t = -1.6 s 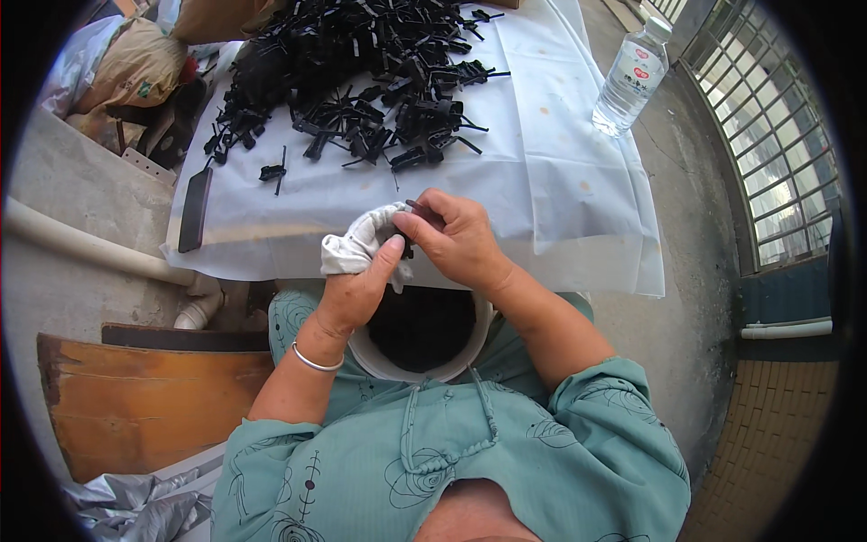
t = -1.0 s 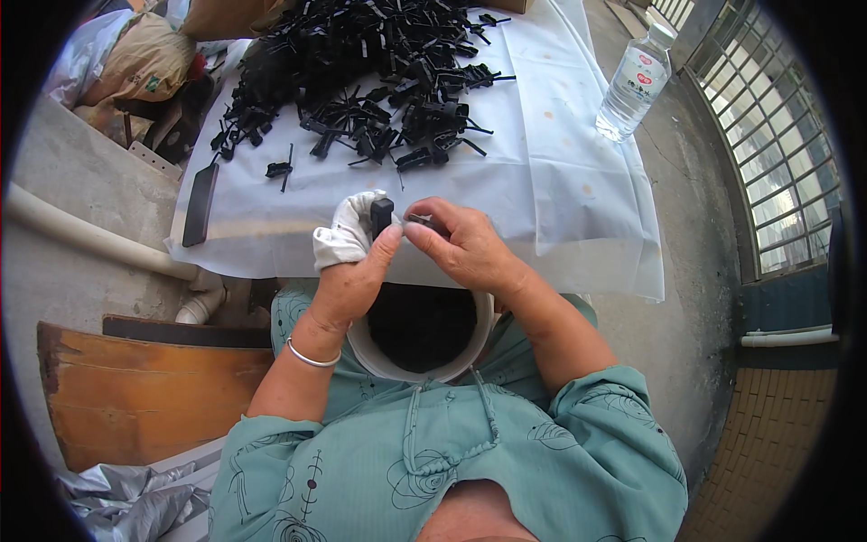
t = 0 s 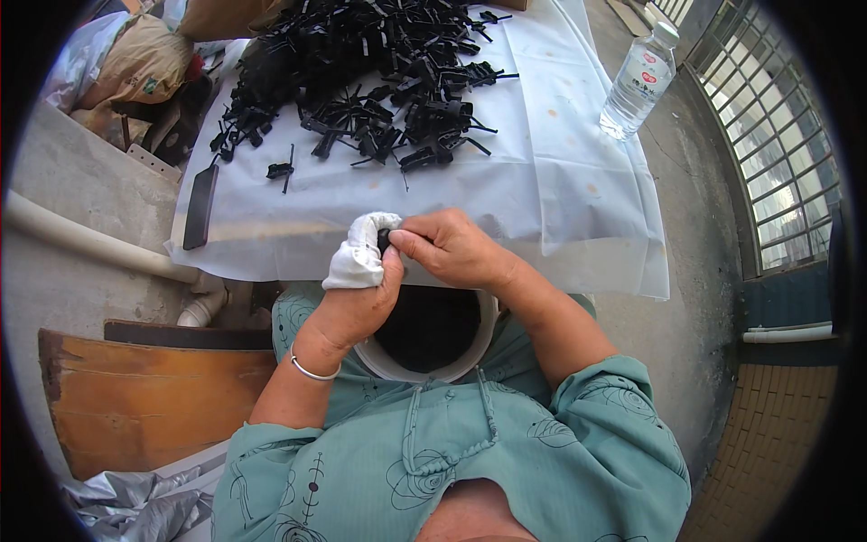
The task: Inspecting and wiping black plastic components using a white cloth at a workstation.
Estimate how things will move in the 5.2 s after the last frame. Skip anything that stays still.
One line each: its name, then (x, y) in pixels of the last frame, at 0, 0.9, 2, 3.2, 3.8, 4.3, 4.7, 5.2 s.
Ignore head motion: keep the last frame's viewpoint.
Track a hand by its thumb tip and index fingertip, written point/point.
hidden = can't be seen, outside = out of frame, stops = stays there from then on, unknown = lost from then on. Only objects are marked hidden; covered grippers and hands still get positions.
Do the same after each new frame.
small metal trimming blade: (436, 220) (441, 205) (445, 221) (499, 185) (451, 236) (462, 212) hidden hidden
black plastic component: hidden (447, 152) (447, 152) (447, 194) (407, 204) (442, 224) (424, 223) (415, 233)
left hand: (394, 248)/(396, 223) (417, 226)/(426, 203) (415, 237)/(426, 214) (419, 225)/(423, 188) (416, 209)/(400, 198) (428, 240)/(431, 214) (427, 237)/(423, 204) (418, 243)/(417, 212)
right hand: (395, 237)/(408, 244) (425, 209)/(430, 223) (427, 226)/(434, 232) (486, 185)/(495, 191) (439, 239)/(443, 231) (426, 235)/(447, 227) (433, 229)/(443, 238) (425, 229)/(425, 248)

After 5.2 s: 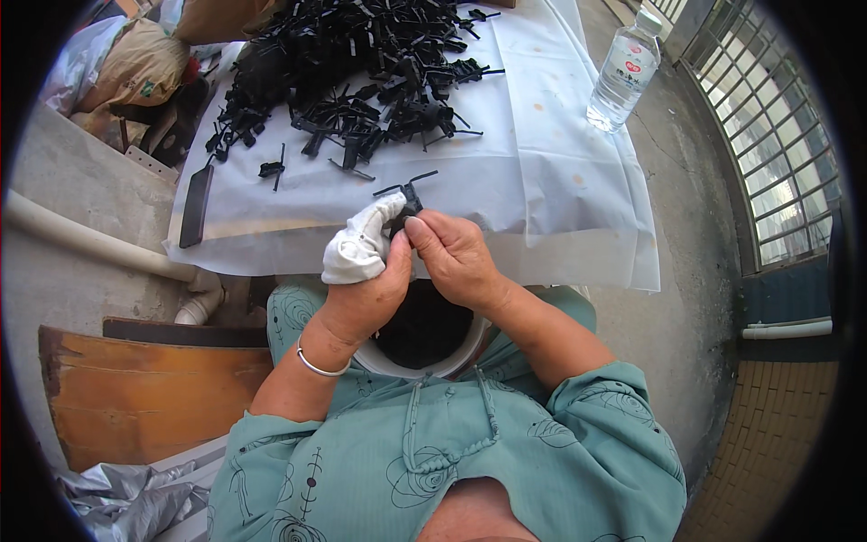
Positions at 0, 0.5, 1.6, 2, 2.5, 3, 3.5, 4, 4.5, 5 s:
small metal trimming blade: hidden hidden hidden hidden (417, 259) (420, 238) (423, 220) (427, 224) (439, 205) (450, 187)
black plastic component: (398, 225) (396, 221) (383, 243) hidden hidden hidden hidden hidden hidden hidden
black plastic component: (412, 199) (412, 199) (412, 199) (400, 213) (403, 217) (403, 214) (376, 207) (391, 219) (406, 262) hidden
black plastic component: hidden hidden hidden hidden (352, 155) (352, 155) (352, 155) (352, 155) (352, 155) (396, 178)
left hand: (402, 235)/(401, 204) (403, 229)/(399, 195) (391, 257)/(392, 231) (373, 221)/(383, 192) (398, 218)/(403, 200) (403, 230)/(402, 202) (388, 217)/(385, 190) (397, 233)/(404, 207) (397, 235)/(388, 207) (400, 193)/(390, 168)
right hand: (409, 222)/(410, 241) (409, 220)/(406, 237) (391, 247)/(401, 259) (417, 233)/(425, 211) (392, 264)/(396, 242) (411, 226)/(419, 236) (416, 230)/(419, 227) (409, 231)/(416, 233) (419, 240)/(439, 258) (430, 190)/(441, 182)

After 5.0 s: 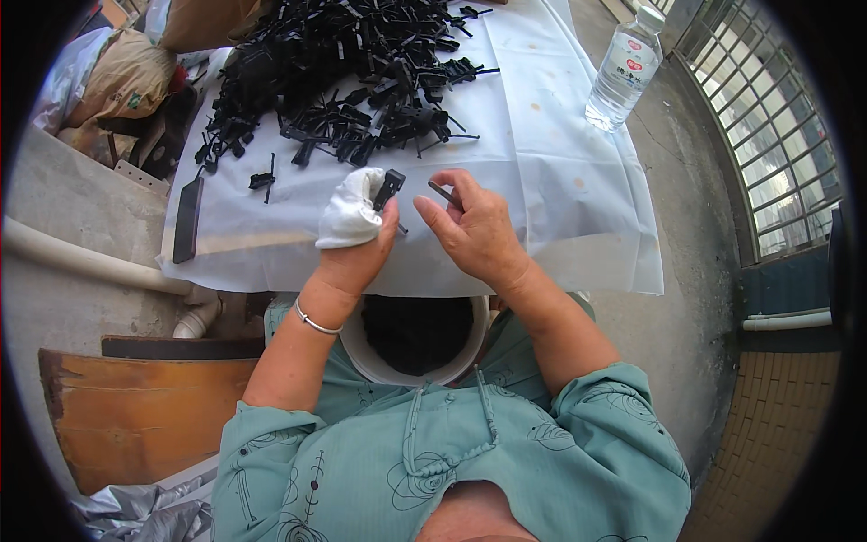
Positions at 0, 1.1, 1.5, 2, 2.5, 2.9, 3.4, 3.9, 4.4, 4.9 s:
small metal trimming blade: (446, 195) hidden hidden (435, 231) (444, 227) (451, 224) (471, 178) (463, 189) (455, 200) (445, 212)
black plastic component: (389, 188) (399, 223) (395, 233) (379, 224) (392, 235) (407, 269) hidden hidden hidden hidden
black plastic component: hidden hidden hidden hidden hidden hidden hidden (375, 188) (413, 212) (411, 230)
bunch of black plastic components: hidden hidden hidden hidden (412, 124) (412, 124) (442, 161) (416, 169) (405, 169) (405, 169)
left hand: (393, 202)/(383, 177) (403, 239)/(401, 205) (404, 241)/(397, 208) (383, 228)/(387, 198) (397, 245)/(404, 217) (396, 222)/(398, 192) (419, 159)/(435, 148) (374, 190)/(381, 177) (391, 201)/(408, 197) (405, 231)/(407, 209)
right hand: (425, 200)/(436, 190) (409, 224)/(417, 234) (403, 225)/(415, 243) (414, 240)/(413, 224) (402, 239)/(413, 250) (426, 231)/(450, 244) (453, 183)/(460, 162) (455, 174)/(460, 155) (439, 209)/(430, 185) (413, 226)/(429, 217)

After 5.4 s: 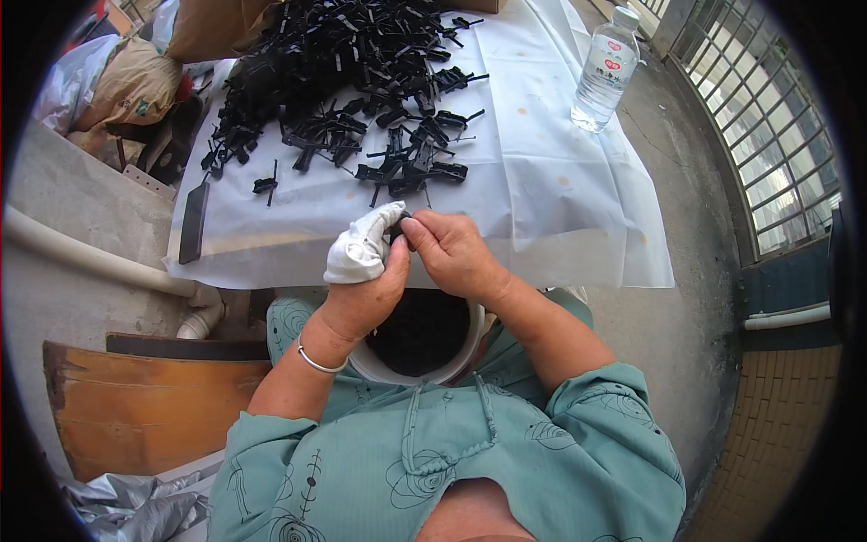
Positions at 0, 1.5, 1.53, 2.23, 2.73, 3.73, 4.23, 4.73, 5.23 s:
black plastic component: (402, 187) (402, 187) (402, 187) (399, 211) (394, 220) (388, 220) (390, 220) hidden hidden
black plastic component: (450, 172) (450, 172) (450, 172) (450, 172) (450, 172) (450, 172) (450, 172) (448, 178) (421, 232)
left hand: (403, 239)/(398, 210) (392, 236)/(392, 214) (390, 230)/(389, 208) (402, 226)/(403, 201) (400, 230)/(399, 202) (393, 232)/(402, 205) (397, 237)/(403, 212) (401, 244)/(409, 216) (415, 239)/(421, 213)
right hand: (404, 226)/(412, 242) (434, 187)/(440, 183) (431, 193)/(436, 187) (411, 212)/(416, 225) (402, 218)/(405, 239) (406, 227)/(415, 224) (400, 228)/(412, 241) (454, 190)/(468, 175) (428, 242)/(431, 216)

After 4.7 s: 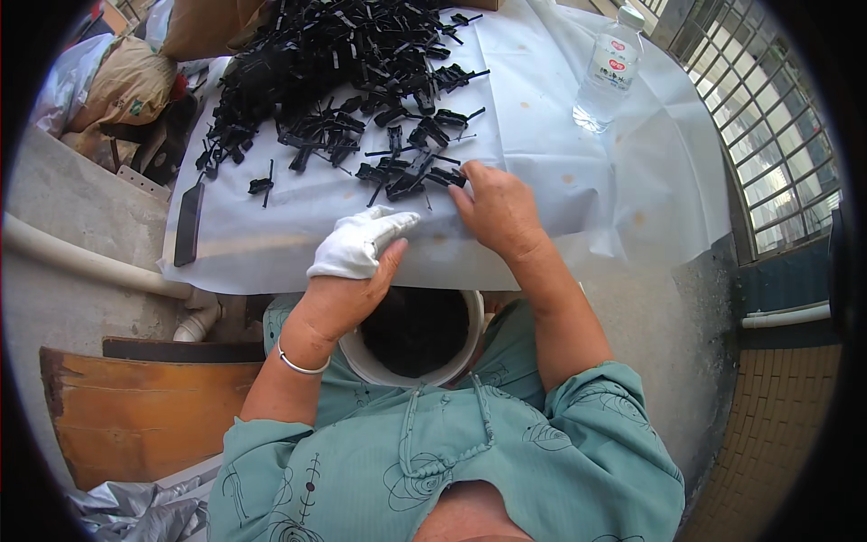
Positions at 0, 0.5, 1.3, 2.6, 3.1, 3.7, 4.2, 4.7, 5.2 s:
black plastic component: (447, 178) (421, 234) (399, 225) (392, 236) hidden hidden hidden hidden hidden
black plastic component: (404, 188) (404, 188) (404, 188) (404, 188) (398, 202) (406, 211) (402, 217) (370, 200) (383, 221)
left hand: (400, 246)/(409, 217) (415, 241)/(421, 214) (401, 232)/(401, 201) (400, 251)/(402, 220) (395, 221)/(379, 191) (405, 232)/(405, 203) (406, 237)/(403, 210) (377, 213)/(373, 186) (395, 241)/(404, 216)
right hand: (453, 190)/(468, 175) (428, 244)/(431, 217) (405, 224)/(414, 240) (411, 225)/(423, 237) (419, 222)/(430, 228) (414, 217)/(425, 233) (406, 219)/(408, 239) (415, 234)/(417, 222) (406, 230)/(418, 238)

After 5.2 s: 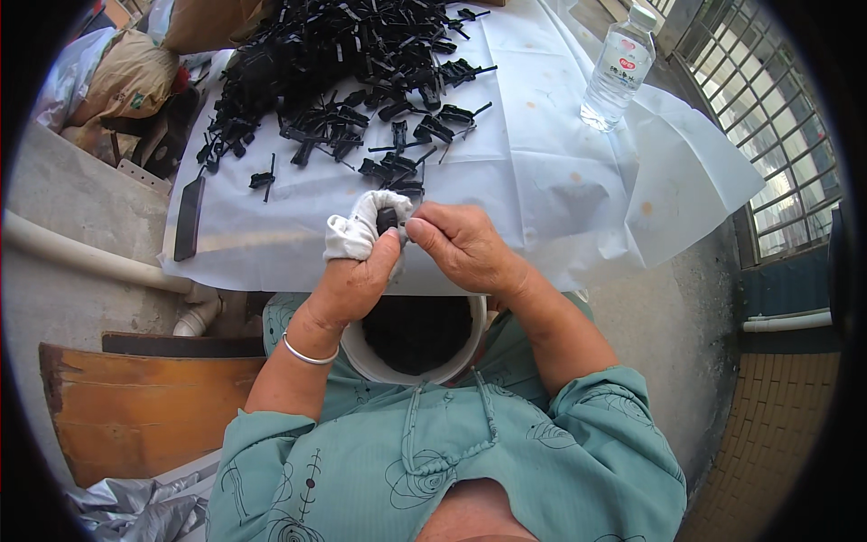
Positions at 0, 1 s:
black plastic component: (398, 164) (409, 205)
left hand: (399, 238)/(409, 213) (386, 218)/(382, 198)
right hand: (410, 227)/(422, 235) (419, 227)/(413, 218)

